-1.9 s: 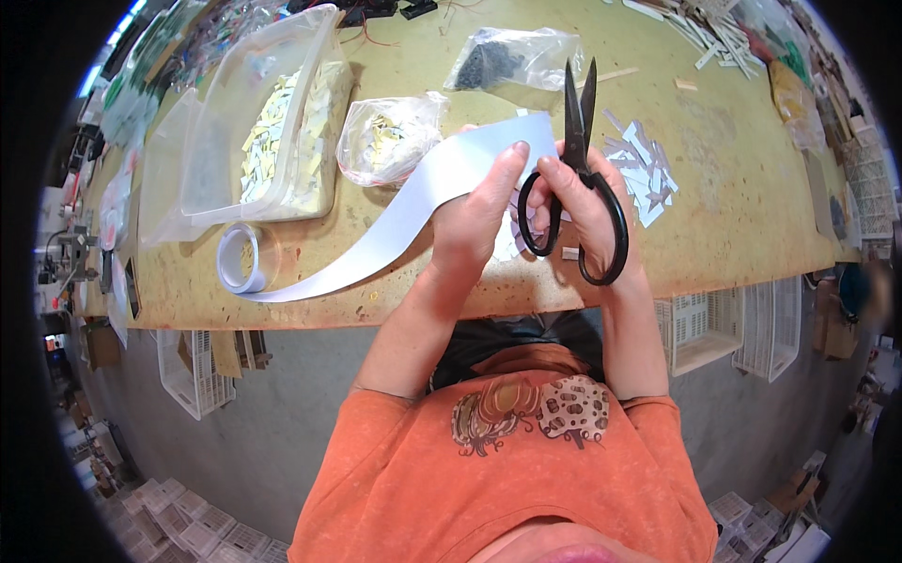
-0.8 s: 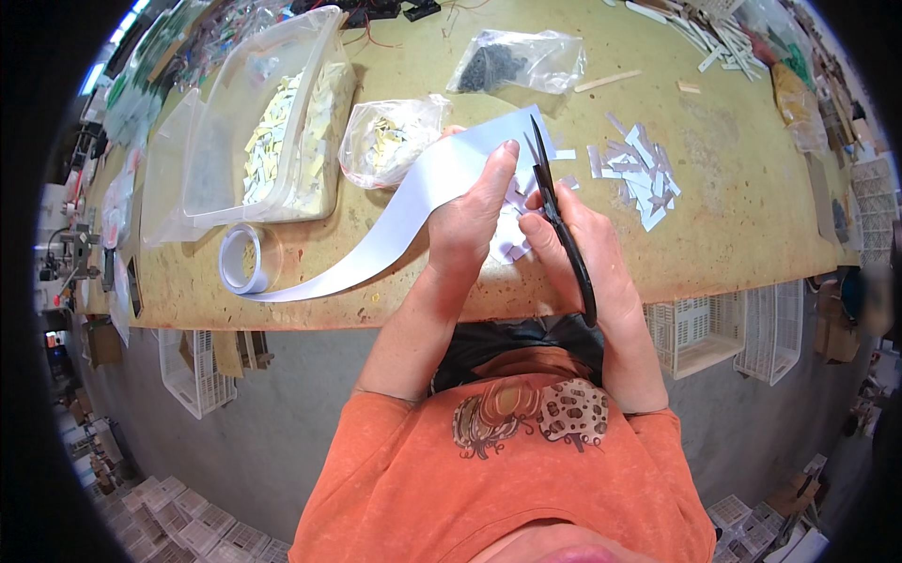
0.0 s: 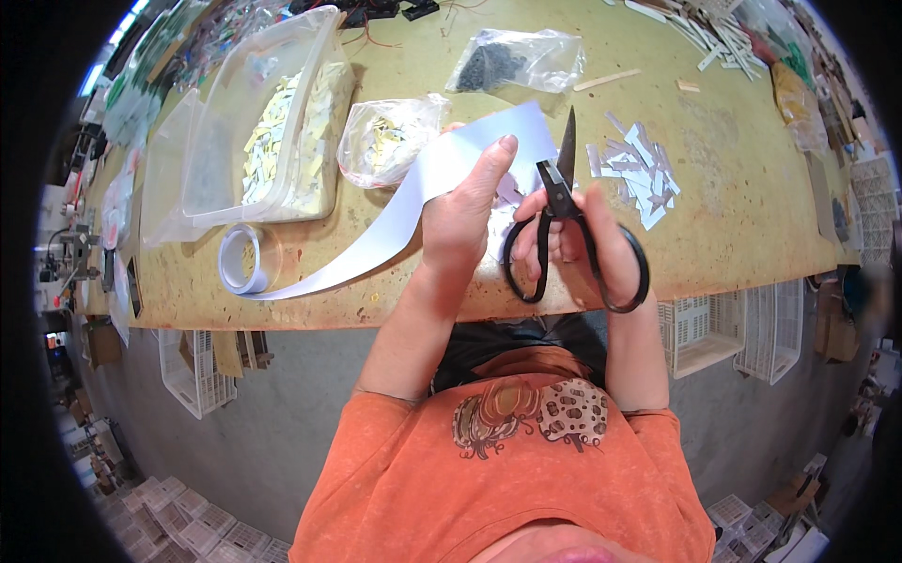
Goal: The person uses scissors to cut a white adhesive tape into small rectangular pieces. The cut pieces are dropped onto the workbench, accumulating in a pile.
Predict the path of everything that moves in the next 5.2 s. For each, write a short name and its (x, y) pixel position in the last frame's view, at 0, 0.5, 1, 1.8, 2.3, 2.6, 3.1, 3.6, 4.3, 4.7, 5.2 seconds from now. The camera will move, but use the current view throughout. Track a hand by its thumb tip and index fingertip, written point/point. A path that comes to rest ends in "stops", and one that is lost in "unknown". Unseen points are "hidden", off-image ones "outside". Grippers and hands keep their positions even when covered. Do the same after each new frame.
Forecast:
black scissors: (562, 204) (565, 200) (584, 195) (561, 219) (554, 219) (553, 219) (553, 216) (569, 200) (563, 202) (551, 215) (545, 221)
left hand: (512, 141)/(506, 126) (532, 158)/(536, 149) (536, 161)/(554, 167) (518, 150)/(509, 154) (522, 154)/(517, 158) (523, 154)/(521, 161) (522, 154)/(523, 159) (506, 143)/(513, 139) (497, 138)/(493, 134) (516, 151)/(512, 136) (499, 155)/(508, 136)
right hand: (592, 179)/(524, 213) (619, 154)/(524, 206) (627, 145)/(576, 199) (531, 225)/(544, 215) (512, 219)/(538, 207) (507, 223)/(540, 209) (506, 222)/(542, 214) (539, 189)/(531, 189) (547, 193)/(539, 201) (515, 220)/(537, 214) (555, 195)/(513, 240)

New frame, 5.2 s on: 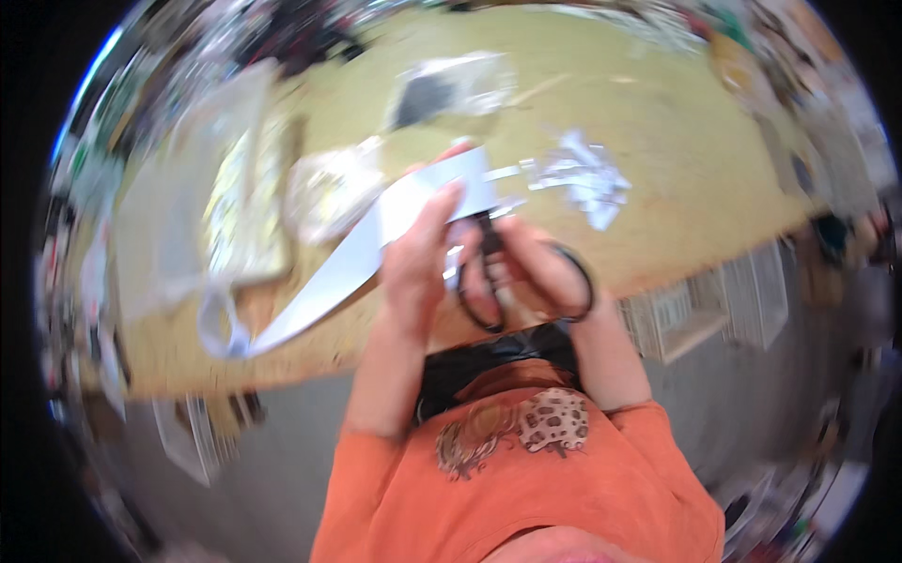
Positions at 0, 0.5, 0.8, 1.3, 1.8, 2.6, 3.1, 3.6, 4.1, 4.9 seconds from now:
black scissors: (493, 242) (477, 249) (463, 239) (508, 239) (500, 238) (499, 236) (499, 233) (502, 223) (525, 211) (535, 171)
white adhesive tape roll with unrolled strip: (366, 246) (367, 258) (390, 194) (372, 234) (370, 256) (373, 252) (372, 254) (377, 260) (379, 250) (376, 249)
left hand: (439, 188)/(447, 167) (427, 178)/(454, 191) (405, 169)/(422, 179) (419, 174)/(416, 168) (450, 172)/(446, 174) (457, 177)/(452, 180) (457, 178)/(452, 180) (440, 174)/(456, 154) (451, 180)/(461, 179) (461, 182)/(480, 179)
right hand: (498, 215)/(467, 266) (468, 208)/(442, 266) (458, 225)/(441, 274) (482, 249)/(479, 255) (463, 248)/(490, 235) (459, 250)/(489, 234) (456, 250)/(492, 236) (526, 195)/(471, 245) (507, 204)/(491, 216) (496, 164)/(499, 172)

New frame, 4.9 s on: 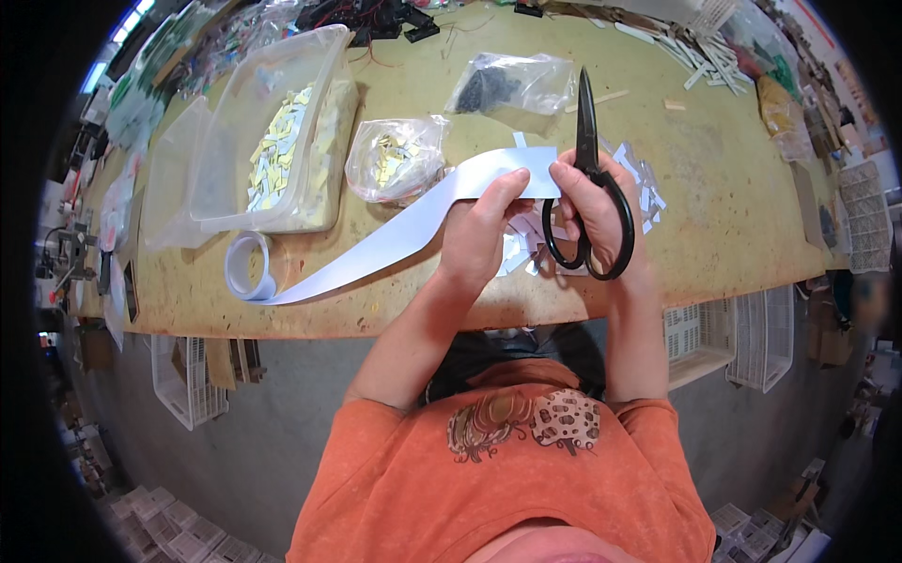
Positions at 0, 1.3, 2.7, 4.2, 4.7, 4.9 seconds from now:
black scissors: (588, 175) (550, 227) (601, 216) (645, 223) (612, 199) (609, 196)
left hand: (517, 173)/(534, 173) (513, 174)/(521, 161) (499, 158)/(503, 156) (463, 163)/(476, 137) (536, 189)/(536, 172) (530, 181)/(528, 170)
right hand: (553, 161)/(554, 170) (516, 230)/(537, 228) (640, 187)/(579, 215) (615, 207)/(607, 206) (585, 185)/(576, 190) (580, 185)/(574, 187)

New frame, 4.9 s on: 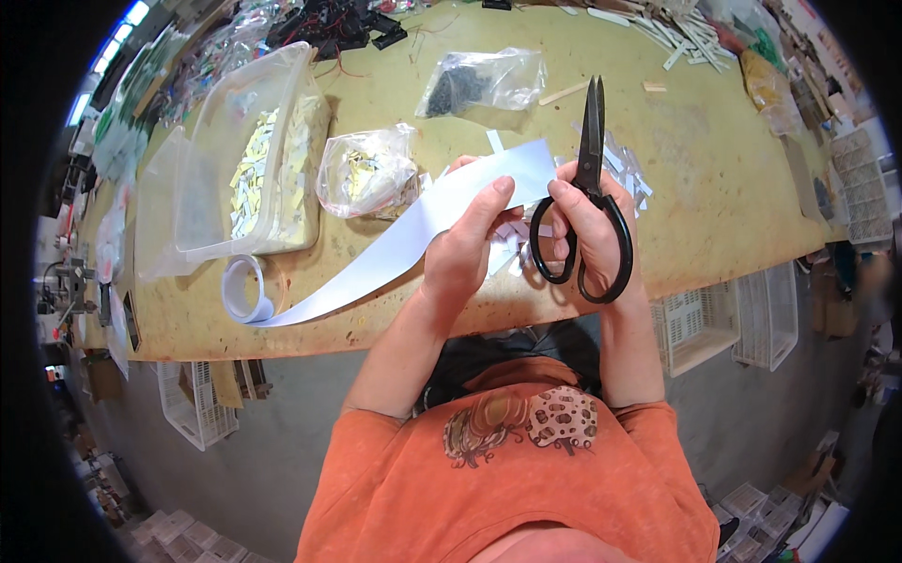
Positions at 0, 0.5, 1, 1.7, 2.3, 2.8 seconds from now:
black scissors: (586, 189) (547, 227) (537, 227) (537, 227) (532, 225) (556, 174)
white adhesive tape roll with unrolled strip: (414, 231) (390, 232) stops
left hand: (501, 181)/(500, 170) (472, 160)/(465, 155) (484, 169)/(472, 149) (484, 170)/(472, 147) (472, 163)/(466, 149) (492, 170)/(490, 162)
right hand: (554, 180)/(549, 183) (518, 230)/(530, 232) (504, 236)/(522, 227) (500, 237)/(525, 234) (509, 225)/(515, 234) (518, 168)/(521, 172)

